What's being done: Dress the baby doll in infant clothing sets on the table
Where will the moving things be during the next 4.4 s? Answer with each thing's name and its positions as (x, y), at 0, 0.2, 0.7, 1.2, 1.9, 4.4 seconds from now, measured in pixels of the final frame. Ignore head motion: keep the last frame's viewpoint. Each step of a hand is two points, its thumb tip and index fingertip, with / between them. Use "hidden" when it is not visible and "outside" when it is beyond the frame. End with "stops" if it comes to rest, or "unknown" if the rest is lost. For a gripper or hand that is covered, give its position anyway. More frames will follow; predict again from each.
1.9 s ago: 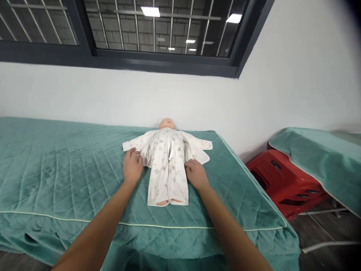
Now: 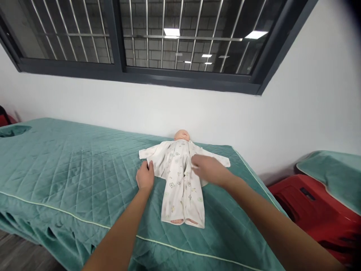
left hand: (151, 162)/(151, 168) (151, 161)/(151, 168) (184, 163)/(186, 167) (183, 140)/(183, 142) (185, 137)/(185, 139) (185, 143)/(187, 143)
right hand: (196, 165)/(197, 167) (189, 174)/(193, 177) (193, 140)/(193, 146) (189, 142)/(190, 146) (188, 139)/(186, 139) (192, 130)/(190, 135)

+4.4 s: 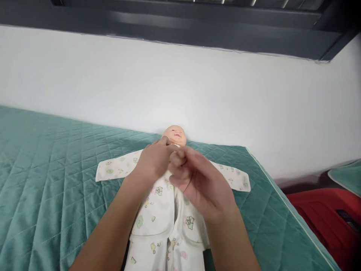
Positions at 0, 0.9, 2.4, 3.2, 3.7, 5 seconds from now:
white printed baby shirt: (166, 194) (170, 193) (170, 190) (174, 196) stops
left hand: (175, 155)/(178, 154) (175, 148)/(174, 151) (172, 168)/(173, 169) (173, 168)/(176, 168) (173, 167)/(176, 170) (173, 168)/(176, 171)
right hand: (186, 147)/(180, 159) (201, 140)/(207, 160) (172, 188)/(177, 164) (182, 169)/(180, 171) (180, 171)/(177, 167) (183, 167)/(181, 169)

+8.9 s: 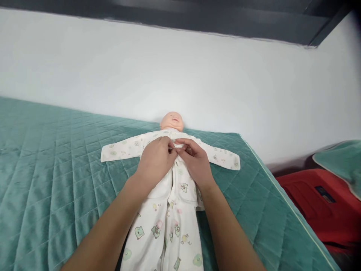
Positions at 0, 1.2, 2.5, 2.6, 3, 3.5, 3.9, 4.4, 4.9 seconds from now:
left hand: (173, 149)/(173, 150) (173, 145)/(175, 148) (169, 150)/(173, 145) (171, 148)/(174, 145) (168, 148)/(171, 146) (171, 149)/(172, 150) (173, 145)/(172, 142) (178, 146)/(174, 140) (169, 145)/(171, 142)

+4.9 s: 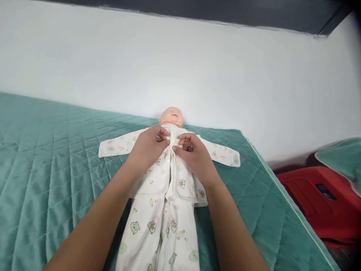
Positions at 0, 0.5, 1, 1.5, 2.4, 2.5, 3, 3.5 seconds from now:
left hand: (167, 141)/(169, 138) (167, 162)/(169, 164) (170, 159)/(169, 163) (170, 158)/(168, 161) (166, 163)/(168, 162) (166, 163)/(168, 161) (164, 169)/(163, 163) unknown
right hand: (175, 146)/(178, 140) (168, 168)/(179, 171) (176, 153)/(184, 165) (174, 150)/(176, 166) (172, 154)/(172, 155) (171, 155)/(172, 156) (178, 145)/(180, 153) outside

